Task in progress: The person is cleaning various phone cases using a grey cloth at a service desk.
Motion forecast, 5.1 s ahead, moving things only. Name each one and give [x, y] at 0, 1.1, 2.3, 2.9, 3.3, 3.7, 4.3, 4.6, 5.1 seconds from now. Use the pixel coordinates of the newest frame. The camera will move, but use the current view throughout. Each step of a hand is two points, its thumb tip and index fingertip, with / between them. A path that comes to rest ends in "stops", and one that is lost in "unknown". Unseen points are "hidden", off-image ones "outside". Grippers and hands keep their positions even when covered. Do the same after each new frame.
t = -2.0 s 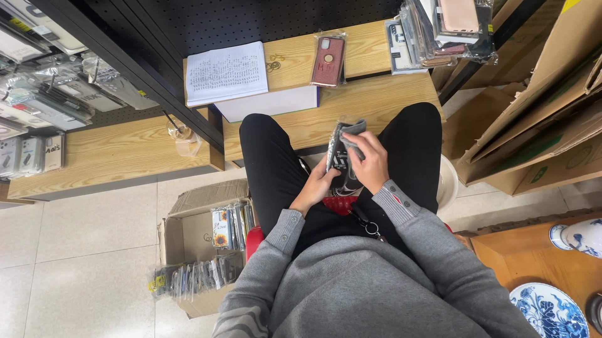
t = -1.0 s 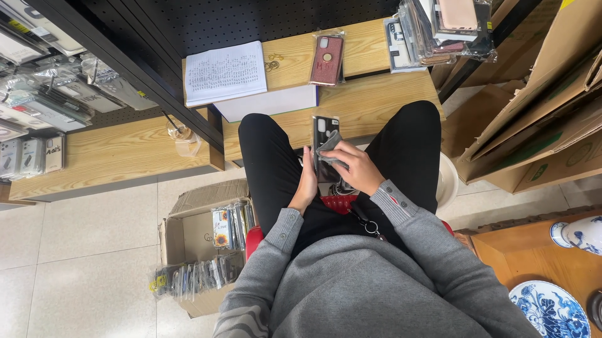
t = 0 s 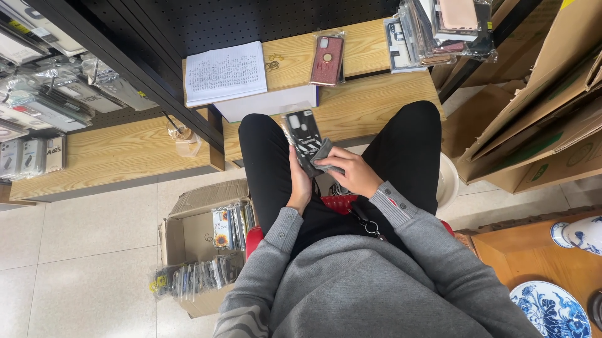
black printed phone case in clear wrapper: [306, 143] [317, 145] [324, 148] [331, 151] [319, 147] [303, 145] [320, 146] [328, 150] [322, 148]
grey cleaning cloth: [323, 156] [336, 145] [340, 143] [339, 145] [322, 155] [317, 162] [341, 147] [354, 138] [345, 144]
left hand: [291, 143]/[310, 134] [302, 141]/[314, 139] [308, 143]/[325, 146] [315, 151]/[320, 145] [305, 147]/[321, 143] [291, 149]/[304, 141] [306, 145]/[321, 143] [314, 146]/[334, 150] [311, 148]/[333, 152]
right hand: [326, 168]/[319, 165] [337, 157]/[328, 151] [340, 154]/[331, 147] [338, 155]/[330, 147] [325, 170]/[316, 166] [321, 176]/[314, 175] [341, 151]/[334, 145] [353, 136]/[349, 129] [346, 142]/[341, 136]

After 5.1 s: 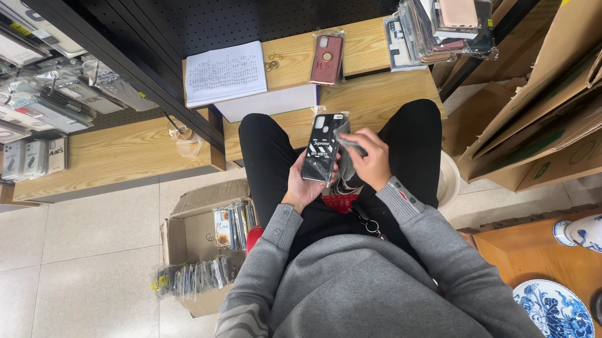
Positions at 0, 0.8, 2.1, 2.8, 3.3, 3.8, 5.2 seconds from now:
black printed phone case in clear wrapper: [323, 147] [311, 143] [340, 157] [338, 156] [325, 148] [335, 153] [321, 145]
grey cleaning cloth: [345, 144] [332, 149] [364, 136] [349, 138] [326, 155] [346, 137] [323, 157]
left hand: [311, 147]/[333, 151] [297, 142]/[315, 142] [335, 153]/[347, 156] [323, 148]/[343, 148] [301, 142]/[326, 135] [313, 148]/[334, 142] [302, 144]/[318, 139]
right hand: [346, 141]/[341, 135] [334, 161]/[326, 156] [359, 129]/[359, 124] [346, 144]/[339, 135] [325, 167]/[317, 163] [341, 144]/[336, 136] [325, 167]/[317, 163]

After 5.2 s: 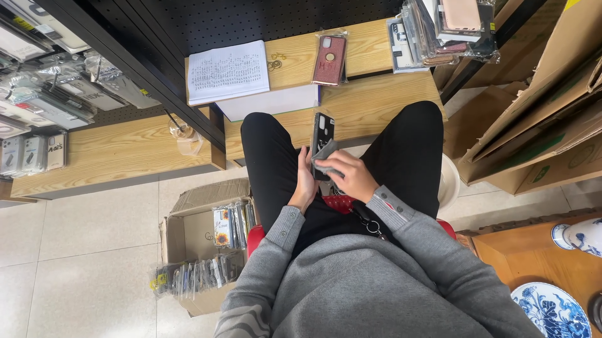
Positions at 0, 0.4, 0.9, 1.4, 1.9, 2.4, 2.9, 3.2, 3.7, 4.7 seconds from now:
black printed phone case in clear wrapper: [323, 146] [334, 152] [332, 146] [314, 140] [337, 149] [344, 155] [333, 149] [314, 141] [337, 150] [334, 155]
grey cleaning cloth: [325, 157] [344, 145] [355, 141] [335, 148] [358, 135] [362, 132] [356, 134] [337, 146] [360, 134] [340, 141]
left hand: [305, 144]/[319, 139] [327, 152]/[332, 146] [338, 156]/[313, 134] [311, 142]/[307, 134] [332, 148]/[332, 137] [344, 156]/[344, 142] [326, 143]/[329, 137] [300, 139]/[311, 139] [328, 143]/[335, 142] [313, 144]/[339, 139]
right hand: [326, 167]/[318, 163] [342, 148]/[337, 140] [351, 138]/[348, 131] [336, 159]/[330, 153] [355, 137]/[352, 129] [354, 132]/[353, 127] [350, 140]/[347, 131] [335, 155]/[329, 149] [356, 136]/[354, 128] [337, 153]/[330, 145]

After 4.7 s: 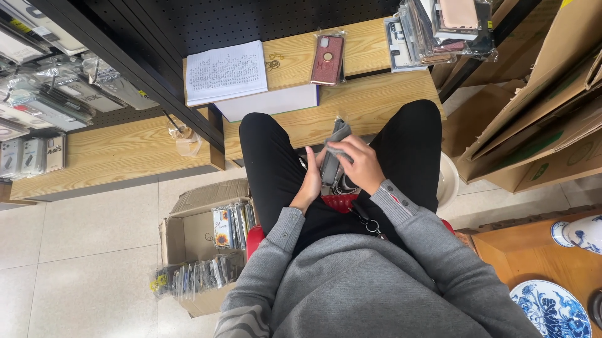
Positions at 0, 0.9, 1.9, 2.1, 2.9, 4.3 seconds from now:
grey cleaning cloth: [339, 140] [347, 136] [347, 137] [358, 131] [329, 146] [348, 136]
left hand: [312, 143]/[337, 138] [310, 147]/[344, 142] [316, 145]/[343, 142] [325, 148]/[351, 145] [303, 142]/[323, 134] [302, 140]/[318, 134]
right hand: [336, 152]/[329, 144] [343, 144]/[337, 135] [342, 143]/[338, 136] [352, 133]/[350, 126] [330, 162]/[324, 157] [343, 144]/[336, 136]

